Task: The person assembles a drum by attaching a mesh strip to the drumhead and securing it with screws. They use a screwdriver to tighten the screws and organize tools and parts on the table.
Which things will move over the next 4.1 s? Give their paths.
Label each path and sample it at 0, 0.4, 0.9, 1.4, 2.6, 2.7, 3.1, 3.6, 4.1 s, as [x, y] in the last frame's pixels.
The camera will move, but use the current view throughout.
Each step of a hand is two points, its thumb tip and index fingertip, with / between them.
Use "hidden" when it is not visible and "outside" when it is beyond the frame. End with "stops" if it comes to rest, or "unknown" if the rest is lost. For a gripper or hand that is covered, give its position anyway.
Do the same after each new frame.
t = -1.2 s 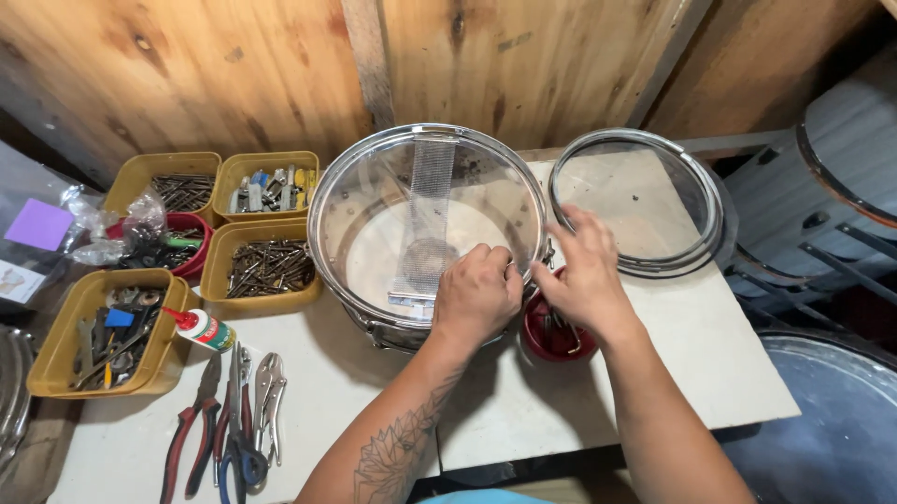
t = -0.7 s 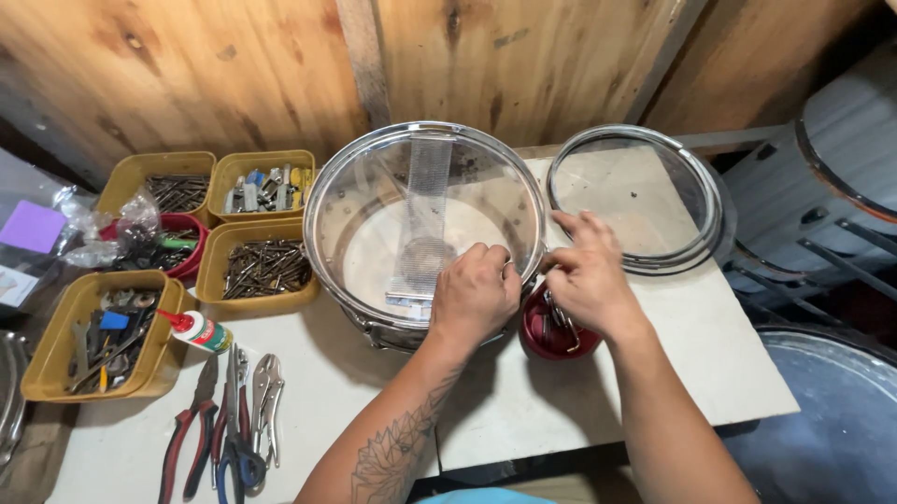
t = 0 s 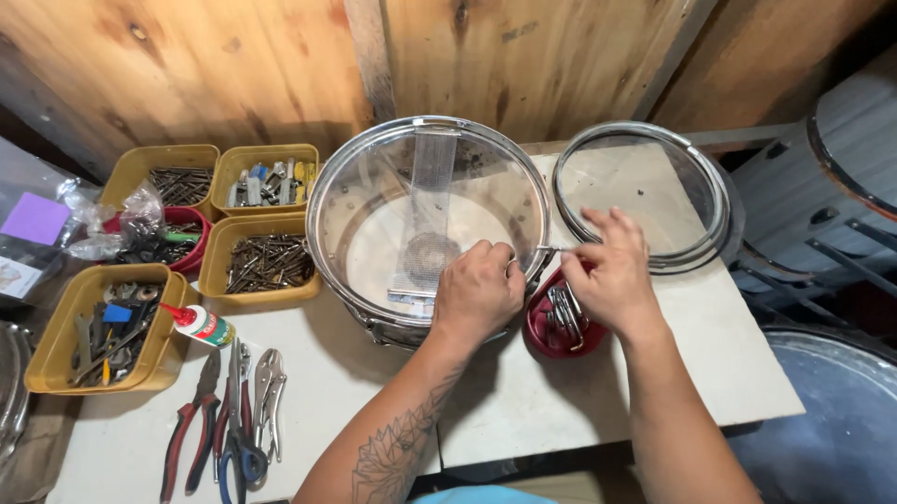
small metal drum key: [552, 251] [544, 258] [555, 245] [548, 268] [543, 271] [543, 270] [543, 268] [545, 268] [561, 255]
right hand: [565, 258]/[570, 259] [551, 262]/[539, 256] [549, 252]/[544, 230] [553, 272]/[557, 262] [541, 281]/[539, 269] [543, 280]/[538, 268] [545, 276]/[540, 264] [547, 274]/[546, 256] [558, 251]/[559, 244]

